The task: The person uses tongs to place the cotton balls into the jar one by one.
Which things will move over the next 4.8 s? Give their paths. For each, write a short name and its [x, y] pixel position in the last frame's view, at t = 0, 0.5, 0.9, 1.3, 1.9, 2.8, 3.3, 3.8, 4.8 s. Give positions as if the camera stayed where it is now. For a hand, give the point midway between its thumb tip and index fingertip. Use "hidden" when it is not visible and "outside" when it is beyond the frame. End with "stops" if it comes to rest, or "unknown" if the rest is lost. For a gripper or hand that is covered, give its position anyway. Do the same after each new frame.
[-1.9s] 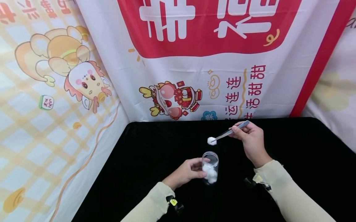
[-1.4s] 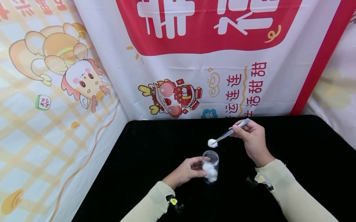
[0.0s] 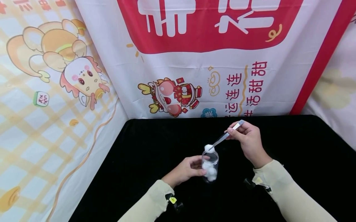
metal tweezers: [226, 135] [226, 136] [225, 138] [222, 142] [224, 141] [229, 137] [228, 138] [227, 138] [239, 133]
white cotton ball: [209, 149] [209, 151] [209, 154] [209, 158] [210, 156] [213, 155] [212, 156] hidden hidden
right hand: [226, 128] [224, 130] [222, 132] [219, 136] [223, 135] [229, 129] [229, 129] [225, 131] [238, 120]

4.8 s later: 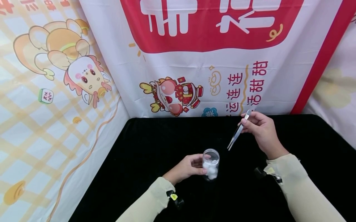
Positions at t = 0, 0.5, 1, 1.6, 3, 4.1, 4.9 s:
metal tweezers: [239, 131] [242, 130] [246, 131] [247, 136] [253, 147] [255, 153] [254, 154]
right hand: [238, 119] [240, 118] [241, 119] [241, 123] [244, 134] [245, 140] [244, 142]

